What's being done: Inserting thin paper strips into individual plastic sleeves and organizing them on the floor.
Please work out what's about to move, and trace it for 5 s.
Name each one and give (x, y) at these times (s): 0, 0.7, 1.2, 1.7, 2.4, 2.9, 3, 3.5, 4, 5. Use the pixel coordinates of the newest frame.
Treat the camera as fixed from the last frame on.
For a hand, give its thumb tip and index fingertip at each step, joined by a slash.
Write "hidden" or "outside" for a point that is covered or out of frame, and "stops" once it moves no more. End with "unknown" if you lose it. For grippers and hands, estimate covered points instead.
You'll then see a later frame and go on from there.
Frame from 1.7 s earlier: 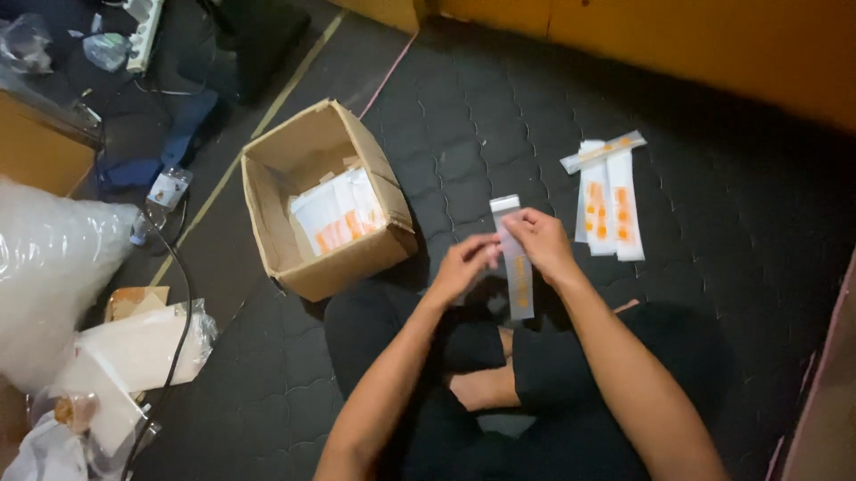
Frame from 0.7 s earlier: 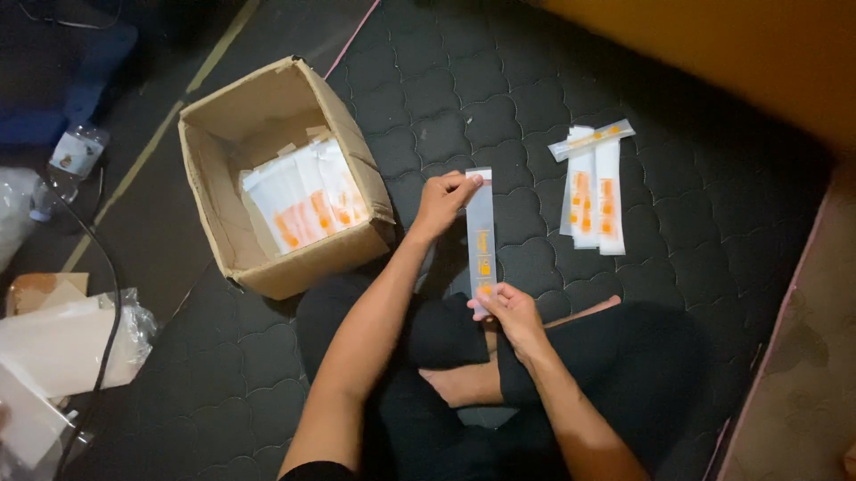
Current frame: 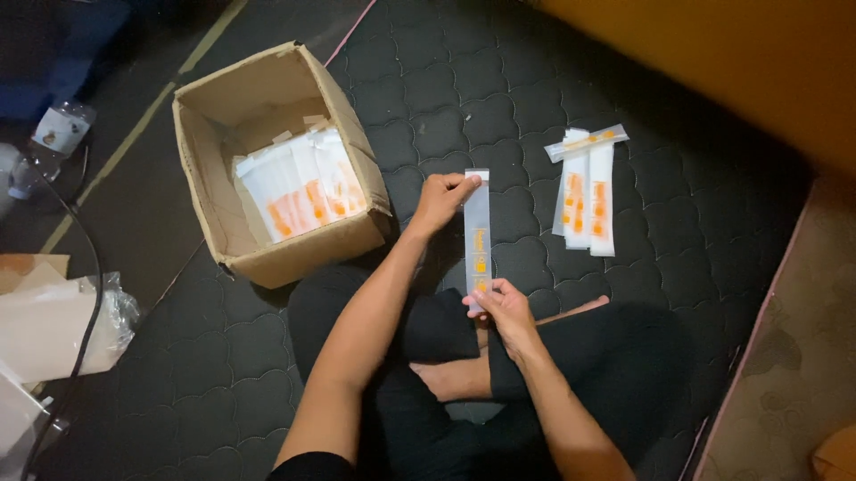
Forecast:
translucent plastic sleeve with orange print: (477, 242) (477, 243) (474, 240) (482, 221) (488, 227) (477, 228) (475, 238) (473, 245) (472, 247) (515, 225)
left hand: (480, 180)/(465, 203) (477, 183)/(473, 194) (478, 191)/(478, 191) (476, 200)/(479, 202) (490, 198)/(491, 198) (483, 190)/(475, 196) (480, 190)/(473, 195) (472, 189)/(470, 194) (473, 191)/(471, 194) (450, 232)/(446, 230)
right hand: (473, 292)/(478, 286) (475, 292)/(483, 297) (477, 286)/(469, 288) (484, 249)/(477, 239) (489, 221)/(483, 220) (470, 233)/(463, 234) (466, 251)/(460, 252) (471, 304)/(463, 303) (468, 304)/(459, 304) (567, 233)/(559, 225)

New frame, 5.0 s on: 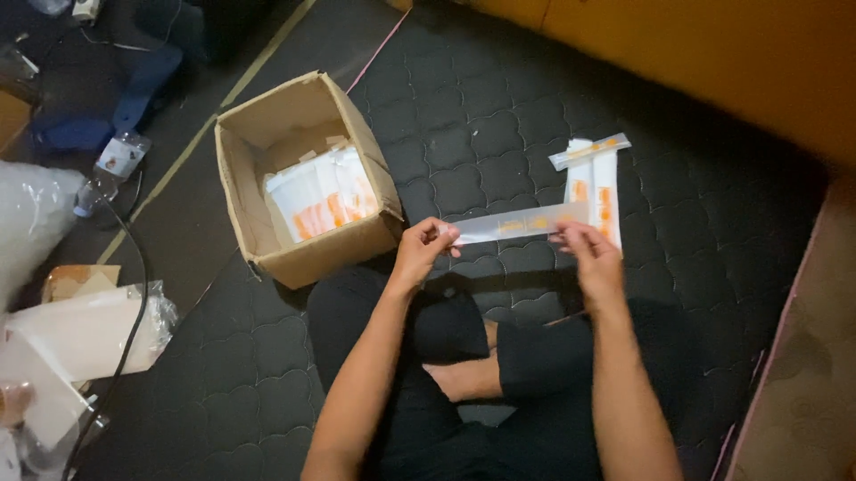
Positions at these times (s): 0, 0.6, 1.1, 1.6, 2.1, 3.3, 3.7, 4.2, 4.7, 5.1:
translucent plastic sleeve with orange print: (518, 224) (529, 231) (511, 222) (495, 221) (521, 236) (523, 253) (503, 292) (497, 249) stops
left hand: (457, 233)/(454, 232) (471, 240)/(467, 241) (461, 224)/(457, 225) (455, 226)/(452, 226) (466, 241)/(462, 242) (494, 298)/(496, 295) (497, 232)/(498, 227) (501, 178)/(498, 184) stops
right hand: (567, 229)/(560, 223) (475, 253)/(471, 226) (577, 234)/(576, 204) (537, 242)/(538, 229) (553, 224)/(528, 211) (539, 196)/(521, 200) (482, 241)/(470, 247) (496, 270)/(474, 281) (494, 282)/(472, 294) (493, 282)/(470, 294)

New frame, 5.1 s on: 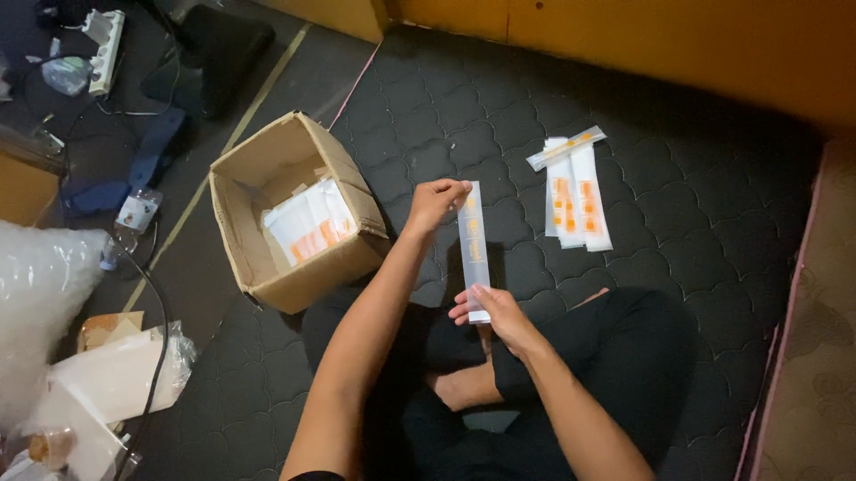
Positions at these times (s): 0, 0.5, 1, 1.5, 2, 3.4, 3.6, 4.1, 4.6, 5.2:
translucent plastic sleeve with orange print: (472, 251) (473, 251) (478, 240) (490, 239) (516, 244) (490, 235) (489, 235) (495, 237) (489, 243) (485, 255)
left hand: (469, 185)/(469, 192) (469, 184)/(470, 190) (454, 183)/(455, 188) (431, 255)/(432, 250) (447, 256)/(447, 254) (435, 249)/(421, 242) (434, 248)/(421, 241) (437, 254)/(431, 233) (488, 311)/(486, 305) (479, 212)/(483, 217)
right hand: (474, 286)/(455, 300) (474, 285)/(455, 299) (493, 278)/(483, 281) (536, 225)/(543, 235) (447, 245)/(437, 242) (545, 208)/(526, 199) (545, 209)/(526, 200) (534, 211)/(515, 204) (480, 197)/(466, 204) (465, 227)/(456, 240)

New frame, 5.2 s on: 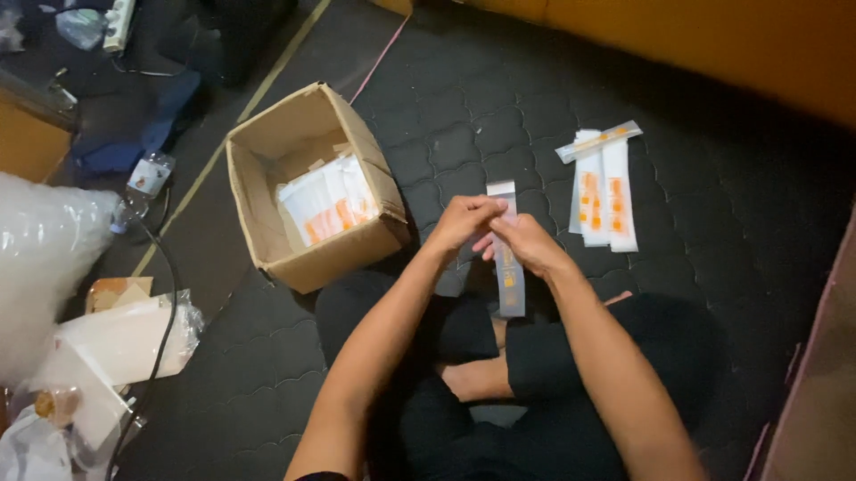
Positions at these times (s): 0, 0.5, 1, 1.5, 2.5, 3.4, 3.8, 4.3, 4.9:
translucent plastic sleeve with orange print: (507, 250) (500, 241) (491, 249) (490, 250) (485, 247) (481, 243) (486, 244) (499, 230) (488, 210)
left hand: (504, 204)/(508, 210) (499, 189)/(492, 203) (493, 203)/(494, 206) (491, 203)/(477, 195) (500, 203)/(478, 196) (476, 185)/(490, 190) (477, 186)/(477, 197) (500, 206)/(493, 216) (484, 150)/(479, 162)
right hand: (488, 218)/(477, 231) (496, 292)/(473, 297) (483, 301)/(473, 296) (485, 300)/(493, 301) (487, 302)/(491, 315) (511, 299)/(488, 304) (515, 298)/(494, 303) (499, 231)/(491, 231) (494, 243)/(482, 245)

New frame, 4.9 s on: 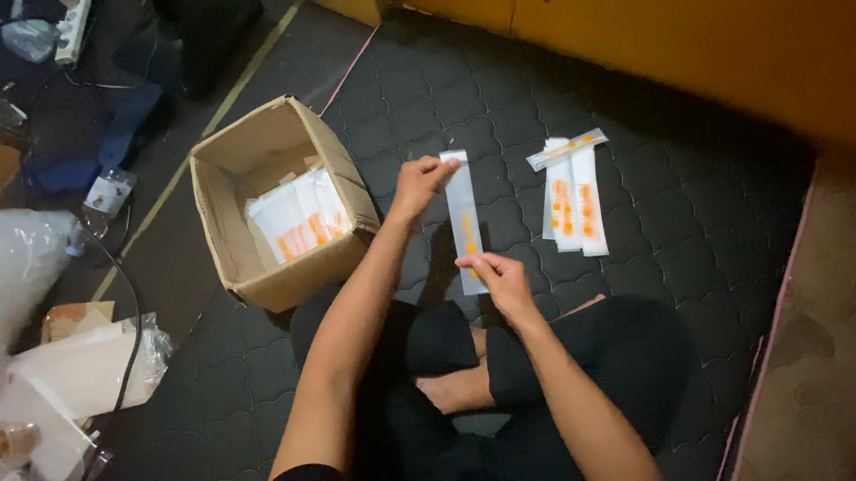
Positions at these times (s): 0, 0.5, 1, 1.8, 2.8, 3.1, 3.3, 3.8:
translucent plastic sleeve with orange print: (464, 222) (461, 215) (513, 171) (551, 195) (563, 193) stops
narrow plastic sleeve with orange print: (567, 150) (567, 150) (567, 150) (564, 146) (571, 129) (573, 142) (578, 140) (564, 138)
left hand: (457, 162)/(453, 173) (453, 159)/(450, 168) (514, 127)/(508, 140) (530, 176)/(525, 155) (536, 143)/(527, 133) (536, 158)/(534, 149) (538, 169)/(537, 146) (330, 168)/(331, 162)
right hand: (471, 255)/(459, 258) (478, 268)/(464, 271) (502, 210)/(506, 201) (560, 184)/(560, 180) (548, 202)/(556, 184) (544, 193)/(552, 183) (542, 177)/(551, 162) (462, 199)/(462, 189)

